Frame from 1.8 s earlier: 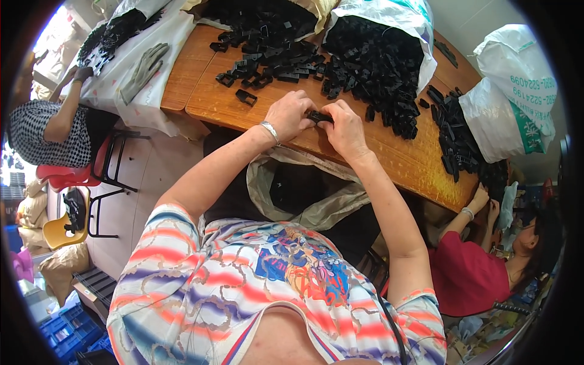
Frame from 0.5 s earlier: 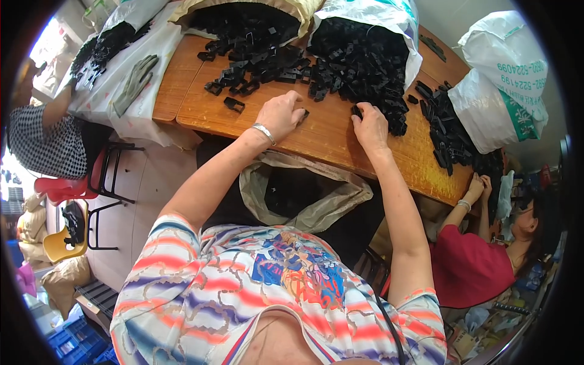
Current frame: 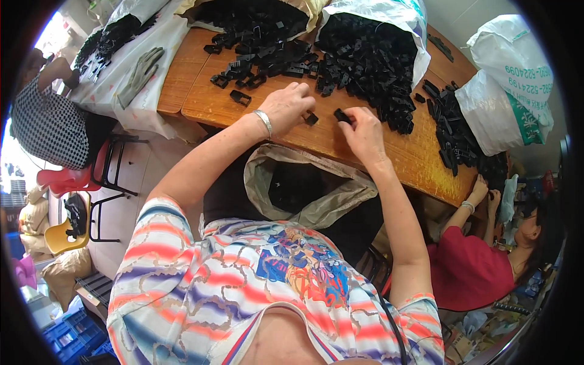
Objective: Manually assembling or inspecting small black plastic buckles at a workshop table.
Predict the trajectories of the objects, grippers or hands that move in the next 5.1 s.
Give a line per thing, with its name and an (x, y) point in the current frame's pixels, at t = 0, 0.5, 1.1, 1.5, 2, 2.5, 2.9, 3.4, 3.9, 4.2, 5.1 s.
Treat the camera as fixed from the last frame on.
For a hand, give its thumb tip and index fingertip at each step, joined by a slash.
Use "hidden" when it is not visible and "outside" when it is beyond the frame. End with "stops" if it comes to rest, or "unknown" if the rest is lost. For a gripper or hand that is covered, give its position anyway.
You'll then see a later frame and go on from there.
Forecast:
black buckle frame: (309, 118) (302, 113) (304, 137) hidden hidden hidden hidden hidden hidden hidden hidden
black buckle insert: (343, 116) (311, 115) (309, 140) hidden hidden hidden hidden hidden hidden hidden hidden
black buckle frame: (241, 98) (241, 98) (241, 98) (251, 98) (297, 109) (300, 110) (296, 111) (301, 133) hidden hidden hidden
black buckle insert: hidden hidden hidden hidden (333, 98) (319, 107) (306, 110) (307, 135) hidden hidden hidden
black buckle frame: hidden hidden hidden hidden hidden hidden hidden hidden (286, 96) (301, 111) (297, 109)
black buckle insert: hidden hidden hidden hidden hidden hidden hidden hidden hidden (321, 86) (304, 110)
left hand: (301, 118)/(308, 109) (302, 120)/(303, 109) (284, 122)/(290, 109) (251, 103)/(248, 92) (295, 116)/(294, 103) (293, 116)/(291, 105) (294, 118)/(292, 106) (277, 106)/(279, 97) (282, 103)/(281, 94) (294, 116)/(295, 98) (294, 113)/(294, 105)
right hand: (342, 123)/(344, 114) (313, 120)/(312, 111) (311, 145)/(308, 132) (326, 123)/(324, 118) (331, 102)/(337, 93) (319, 114)/(322, 104) (307, 112)/(304, 104) (311, 141)/(307, 127) (324, 95)/(321, 87) (322, 90)/(324, 81) (308, 116)/(305, 103)

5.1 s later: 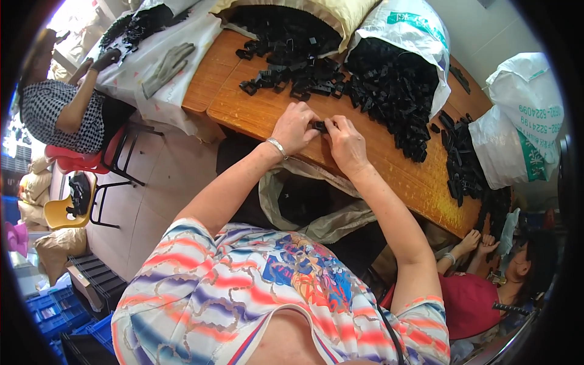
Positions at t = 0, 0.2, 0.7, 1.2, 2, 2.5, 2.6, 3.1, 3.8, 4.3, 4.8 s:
black buckle frame: (318, 125) (316, 160) hidden hidden hidden hidden hidden hidden hidden hidden hidden
black buckle insert: (324, 127) (321, 163) hidden hidden hidden hidden hidden hidden hidden hidden hidden
black buckle frame: hidden hidden (317, 113) (342, 137) (334, 132) hidden hidden hidden hidden hidden hidden
black buckle insert: hidden hidden hidden (382, 121) (340, 134) hidden hidden hidden hidden hidden hidden
black buckle frame: hidden hidden hidden hidden hidden hidden hidden (331, 121) (333, 132) (329, 133) hidden
black buckle insert: hidden hidden hidden hidden hidden hidden hidden (365, 119) (347, 129) (336, 137) hidden
left hand: (314, 129)/(316, 120) (299, 113)/(306, 104) (313, 116)/(312, 112) (341, 142)/(347, 127) (332, 138)/(337, 126) (314, 99)/(322, 87) (314, 93)/(318, 84) (325, 116)/(318, 114) (331, 137)/(329, 126) (329, 140)/(327, 129) (304, 86)/(303, 74)
right hand: (328, 133)/(326, 120) (322, 169)/(324, 160) (379, 121)/(382, 116) (379, 124)/(383, 114) (347, 143)/(342, 130) (324, 192)/(322, 181) (327, 186)/(326, 176) (365, 125)/(369, 116) (350, 134)/(352, 127) (340, 144)/(339, 128) (315, 191)/(316, 178)

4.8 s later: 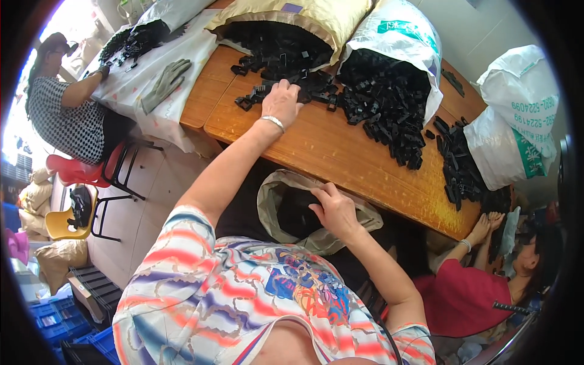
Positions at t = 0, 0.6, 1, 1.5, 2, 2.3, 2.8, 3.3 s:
black buckle frame: hidden (305, 96) (332, 136) (336, 140) (330, 139) (328, 139) hidden hidden
black buckle insert: hidden hidden (350, 134) (354, 146) (341, 139) (333, 143) hidden hidden
black buckle frame: hidden hidden (304, 100) (304, 100) (304, 100) (304, 100) (305, 100) (322, 115)
left hand: (300, 101)/(298, 88) (299, 102)/(298, 97) (331, 144)/(329, 128) (330, 146)/(329, 136) (327, 144)/(330, 127) (326, 144)/(332, 123) (305, 105)/(307, 95) (318, 125)/(317, 117)
right hand: (313, 204)/(314, 191) (358, 123)/(356, 116) (348, 143)/(358, 138) (353, 150)/(359, 142) (341, 144)/(343, 136) (337, 150)/(335, 137) (317, 205)/(316, 192) (368, 132)/(372, 126)

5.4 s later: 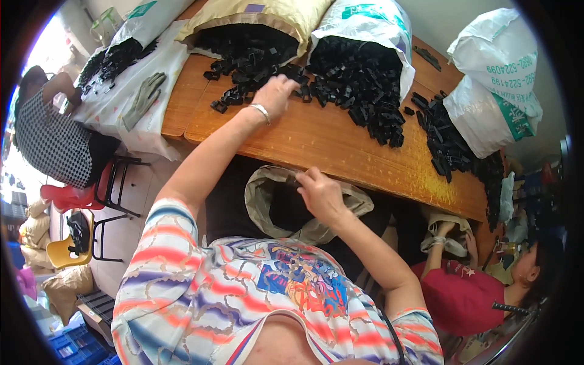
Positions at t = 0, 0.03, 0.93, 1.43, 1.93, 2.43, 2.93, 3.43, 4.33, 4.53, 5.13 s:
black buckle insert: hidden hidden (341, 127) (314, 128) (308, 131) hidden hidden hidden hidden hidden hidden
black buckle frame: hidden hidden hidden hidden hidden hidden (313, 130) (313, 131) (305, 158) hidden hidden
black buckle insert: hidden hidden hidden (353, 115) (353, 115) (353, 115) (333, 131) (336, 128) (311, 161) hidden hidden
left hand: (286, 103)/(296, 94) (286, 94)/(296, 85) (303, 134)/(304, 123) (302, 136)/(301, 126) (299, 133)/(300, 122) (313, 101)/(304, 95) (307, 135)/(312, 119) (306, 135)/(308, 123) (292, 130)/(305, 126) (300, 95)/(312, 86) (302, 92)/(300, 84)
right hand: (301, 184)/(299, 171) (299, 192)/(297, 180) (342, 134)/(341, 122) (314, 132)/(313, 123) (308, 137)/(310, 126) (333, 141)/(335, 137) (336, 132)/(332, 128) (338, 135)/(341, 126) (312, 167)/(314, 158) (303, 195)/(305, 184) (320, 101)/(324, 90)

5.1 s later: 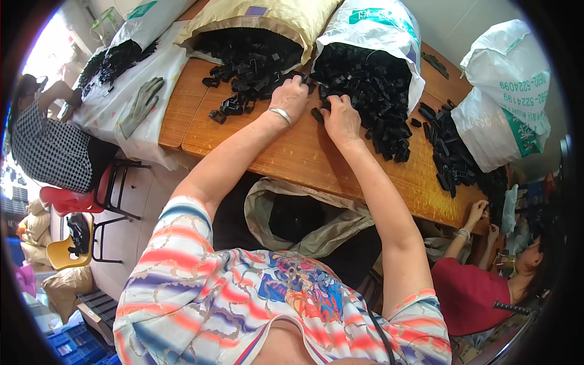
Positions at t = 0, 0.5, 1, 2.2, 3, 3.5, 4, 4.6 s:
black buckle frame: hidden (302, 118) (308, 142) hidden hidden hidden hidden hidden
black buckle insert: hidden (332, 139) (342, 151) hidden hidden hidden hidden hidden
black buckle frame: hidden hidden hidden hidden hidden hidden (300, 132) (308, 144)
black buckle insert: hidden hidden hidden hidden (331, 129) (335, 140) (335, 148) (328, 142)
left hand: (305, 100)/(303, 91) (291, 121)/(293, 119) (298, 147)/(299, 136) (263, 119)/(257, 93) (298, 129)/(301, 120) (301, 117)/(300, 106) (293, 126)/(292, 124) (303, 150)/(300, 137)
right hand: (324, 110)/(328, 98) (328, 143)/(329, 132) (340, 156)/(344, 146) (296, 215)/(294, 205) (330, 132)/(328, 121) (337, 145)/(340, 138) (340, 154)/(341, 145) (329, 150)/(330, 140)

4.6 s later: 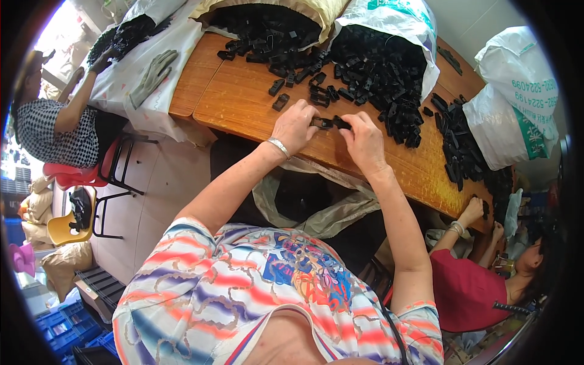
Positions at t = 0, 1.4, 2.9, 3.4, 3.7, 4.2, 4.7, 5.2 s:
black buckle frame: (281, 102) (301, 109) (313, 127) (312, 133) hidden hidden hidden hidden
black buckle frame: hidden hidden hidden (321, 100) (320, 99) (329, 124) (326, 125) (322, 122)
black buckle insert: hidden hidden hidden hidden hidden (337, 95) (340, 122) (328, 125)
left hand: (316, 129)/(314, 115) (299, 115)/(297, 106) (307, 130)/(308, 119) (300, 126)/(309, 119) (317, 104)/(316, 93) (328, 128)/(329, 120) (319, 127)/(325, 116) (319, 128)/(323, 115)
right hand: (342, 130)/(344, 120) (342, 109)/(343, 103) (322, 137)/(319, 126) (322, 143)/(320, 132) (314, 174)/(316, 167) (337, 100)/(339, 90) (341, 129)/(342, 119) (335, 133)/(331, 120)

